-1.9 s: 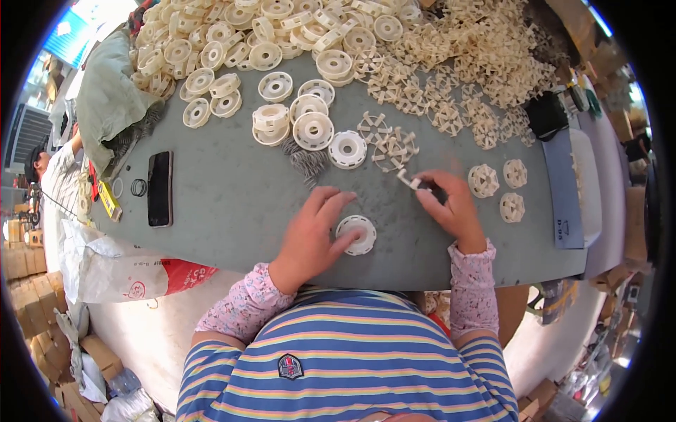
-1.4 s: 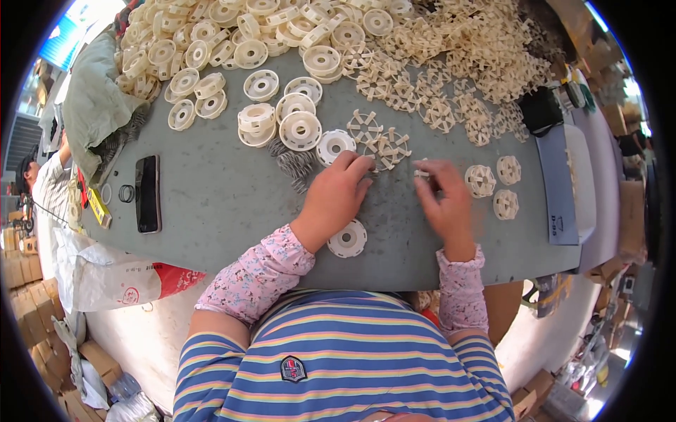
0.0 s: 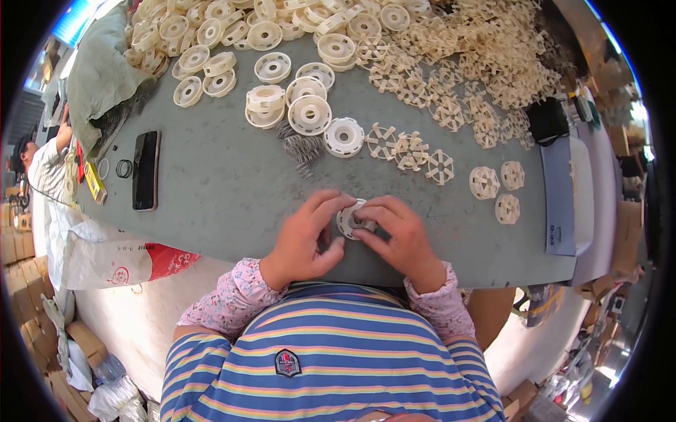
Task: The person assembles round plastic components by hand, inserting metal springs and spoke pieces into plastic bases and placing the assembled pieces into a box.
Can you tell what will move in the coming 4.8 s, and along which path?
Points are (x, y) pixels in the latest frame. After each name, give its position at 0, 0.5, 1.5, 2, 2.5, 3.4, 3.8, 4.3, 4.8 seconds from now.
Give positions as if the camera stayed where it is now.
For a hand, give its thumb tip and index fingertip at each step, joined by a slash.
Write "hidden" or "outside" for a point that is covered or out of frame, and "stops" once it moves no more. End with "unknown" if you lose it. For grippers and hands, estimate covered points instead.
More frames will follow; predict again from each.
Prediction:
round white plastic base: (354, 218) (365, 230) (365, 229) (365, 229) (477, 188) stops
round white plastic base: (343, 137) (343, 137) (343, 137) (343, 137) (347, 134) (365, 204) (365, 208) stops
cream plastic spoke piece: (439, 167) (429, 199) (429, 199) (365, 228) (478, 186) stops
clump of cream spoke pieces: (410, 151) (410, 151) (410, 151) (410, 151) (410, 151) (443, 175) (433, 182) (415, 167) (415, 167)
left hand: (342, 239)/(351, 202) (360, 251)/(372, 214) (359, 244)/(370, 220) (357, 241)/(362, 206) (357, 168)/(361, 129) (362, 232)/(372, 190) stops
right hand: (360, 233)/(362, 210) (425, 218)/(437, 181) (425, 218)/(437, 183) (377, 251)/(367, 213) (412, 170)/(423, 135) (440, 163)/(446, 181) (429, 168)/(439, 178) (416, 148)/(413, 154) (417, 158)/(422, 151)

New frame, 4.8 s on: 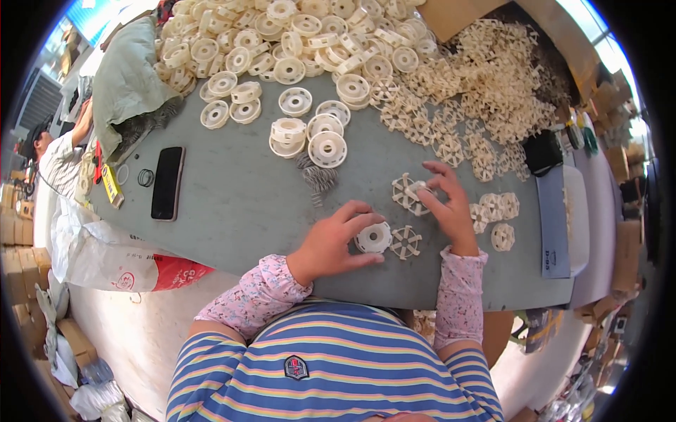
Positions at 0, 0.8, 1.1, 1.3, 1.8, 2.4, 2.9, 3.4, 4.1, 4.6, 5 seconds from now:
round white plastic base: (372, 236) (370, 236) (384, 222) (401, 227) (389, 242) stops
round white plastic base: (327, 149) (339, 144) (354, 208) (350, 249) (353, 259) stops
round white plastic base: (324, 128) (324, 172) (324, 189) (319, 194) (331, 200) (332, 219) (328, 209) stops
bunch of metal springs: (319, 178) hidden hidden hidden hidden (377, 186) (381, 186) (380, 189) (356, 195) (324, 152) (327, 152)
metal coil spring: hidden hidden hidden hidden hidden hidden hidden hidden (408, 188) (400, 225) (366, 251)
left hand: (372, 257)/(382, 221) (341, 153)/(351, 133) (341, 222)/(353, 209) (346, 263)/(355, 245) (337, 221)/(333, 178) (331, 239)/(331, 199) (383, 189)/(386, 179) (389, 196)/(392, 186) (369, 173)/(378, 175) (339, 155)/(337, 143) (339, 154)/(337, 143)
right hand: (421, 191)/(426, 185) (513, 210)/(521, 199) (380, 250)/(383, 224) (399, 247)/(409, 223) (395, 220)/(398, 206) (367, 198)/(367, 174) (397, 199)/(398, 180) (401, 204)/(400, 189) (403, 208)/(411, 191) (406, 240)/(407, 224) (371, 271)/(369, 256)

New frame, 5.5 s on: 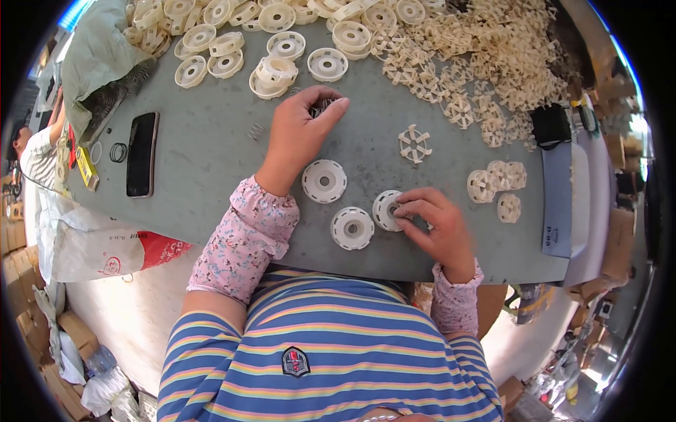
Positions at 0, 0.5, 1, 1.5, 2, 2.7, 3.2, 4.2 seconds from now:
round white plastic base: (391, 210) (391, 210) (391, 210) (395, 213) (396, 228) (399, 230) (413, 226) (467, 200)
round white plastic base: (352, 228) (352, 228) (352, 228) (352, 228) (352, 228) (352, 228) (352, 228) (360, 214)
cream plastic spoke piece: (450, 215) (446, 218) (442, 220) (443, 226) (442, 228) (406, 231) (415, 225) (467, 199)
bunch of metal springs: (321, 108) (330, 112) (321, 131) stops
metal coil spring: (395, 210) (396, 214) (394, 214) (394, 222) (395, 229) hidden hidden hidden
left hand: (343, 103)/(337, 103) (350, 114)/(339, 103) (368, 250)/(386, 193) (390, 247)/(409, 196) (385, 245)/(401, 217) (385, 244)/(395, 204) (382, 252)/(401, 217) (346, 206)/(345, 197)
right hand: (399, 226)/(398, 207) (406, 226)/(406, 216) (435, 240)/(443, 215) (441, 242)/(455, 211) (439, 250)/(452, 215) (411, 255)/(416, 216) (421, 245)/(429, 210) (401, 194)/(406, 180)

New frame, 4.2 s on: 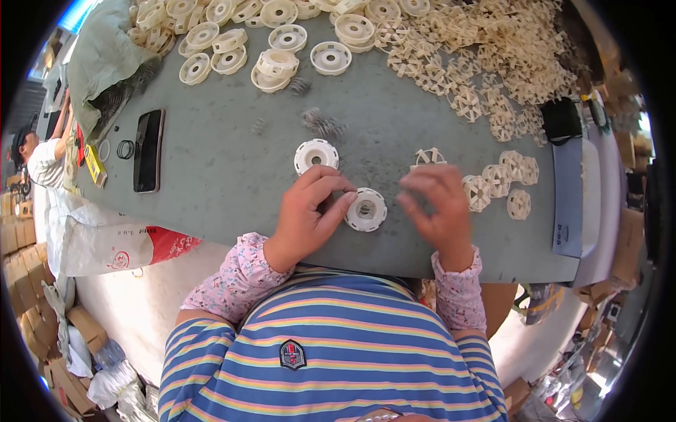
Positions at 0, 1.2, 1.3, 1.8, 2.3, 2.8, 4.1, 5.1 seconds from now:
round white plastic base: (365, 209) (369, 209) (369, 210) (369, 217) (372, 219) (441, 177) (467, 179) (467, 179)
round white plastic base: (316, 158) (316, 158) (316, 158) (316, 158) (316, 158) (321, 166) (394, 201) (394, 201)
round white plastic base: (354, 28) (354, 28) (354, 28) (354, 28) (354, 28) (354, 28) (363, 30) (387, 159)
round white plastic base: hidden hidden hidden hidden (359, 42) (359, 42) hidden (340, 127)
cream plastic spoke piece: (428, 161) (430, 165) (431, 165) (402, 200) (372, 218) (442, 177) (468, 179) (468, 179)
bunch of metal springs: (324, 123) (324, 123) (324, 123) (324, 123) (324, 123) (324, 123) (411, 116) (415, 118)
left hand: (351, 200)/(350, 191) (367, 225)/(376, 204) (367, 228)/(375, 201) (364, 242)/(368, 187) (363, 234)/(370, 191) (332, 187)/(315, 145) (361, 50)/(362, 27) (337, 149)/(329, 121)
right hand: (408, 189)/(413, 174) (429, 187)/(441, 150) (429, 185)/(441, 146) (411, 225)/(410, 180) (376, 249)/(375, 204) (430, 190)/(445, 155) (393, 119)/(397, 112) (395, 115)/(399, 110)

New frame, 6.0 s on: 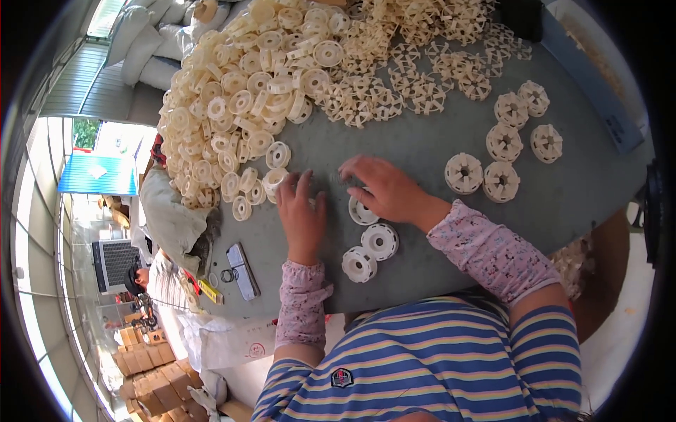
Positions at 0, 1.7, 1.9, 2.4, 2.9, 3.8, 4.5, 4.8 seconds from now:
round white plastic base: (359, 264) (359, 264) (359, 264) (359, 264) (359, 264) (359, 264) (359, 264) (368, 241)
bunch of metal springs: (349, 177) (378, 191) (369, 203) (338, 201) (339, 197) (354, 224) hidden hidden
metal coil spring: hidden hidden hidden (394, 198) (394, 202) hidden (378, 208) (378, 208)
left hand: (325, 193)/(311, 175) (396, 227)/(359, 173) (381, 210)/(379, 187) (354, 196)/(363, 181) (359, 194)/(357, 175) (360, 206)/(381, 215) (370, 254)/(367, 231) (382, 246)/(373, 225)
right hand: (349, 190)/(347, 176) (389, 195)/(386, 183) (392, 202)/(387, 187) (401, 204)/(389, 193) (401, 210)/(396, 201) (388, 221)/(380, 204) (424, 232)/(417, 209) (448, 110)/(443, 83)

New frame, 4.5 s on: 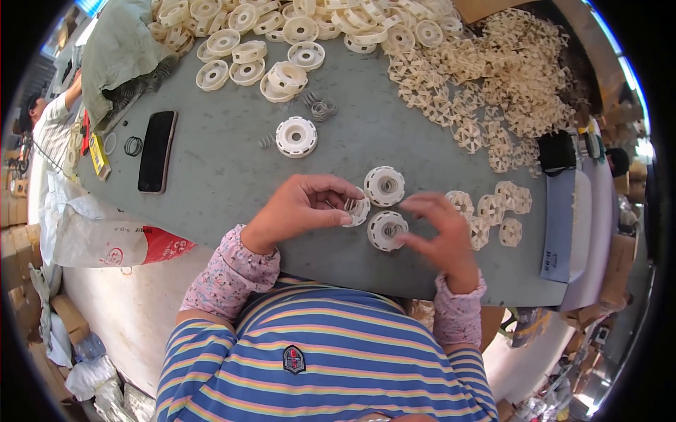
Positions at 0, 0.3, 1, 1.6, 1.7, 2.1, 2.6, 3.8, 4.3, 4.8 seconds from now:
round white plastic base: (388, 230) (388, 230) (390, 231) (388, 246) (388, 246) (388, 246) (388, 248) (448, 232) stops
round white plastic base: (353, 208) (352, 206) (335, 179) stops
round white plastic base: (384, 186) (384, 186) (384, 186) (384, 186) (384, 186) (384, 186) (384, 186) (387, 221) stops
cream plastic spoke piece: hidden hidden (427, 225) (428, 243) (427, 243) (425, 247) (387, 247) (448, 231) stops
metal coil spring: (387, 186) (387, 186) (387, 186) (387, 186) (387, 186) (387, 186) (387, 186) (390, 222) stops
metal coil spring: (390, 230) (390, 230) (389, 231) (387, 246) (386, 247) (387, 247) hidden hidden hidden hidden
metal coil spring: (350, 205) (345, 205) (332, 177) (332, 177) (332, 177) (332, 177) (332, 177) hidden hidden hidden
left hand: (351, 221)/(358, 196) (351, 217)/(359, 193) (382, 256)/(390, 212) (380, 261)/(392, 242) (379, 261)/(392, 243) (379, 262)/(393, 233) (378, 254)/(390, 226) (382, 246)/(399, 208) stops
right hand: (403, 230)/(411, 208) (468, 155)/(482, 137) (428, 248)/(441, 204) (426, 264)/(438, 227) (425, 265)/(438, 227) (419, 268)/(436, 230) (381, 269)/(399, 235) (509, 181)/(509, 174) (480, 174)/(487, 166) (431, 170)/(427, 164)

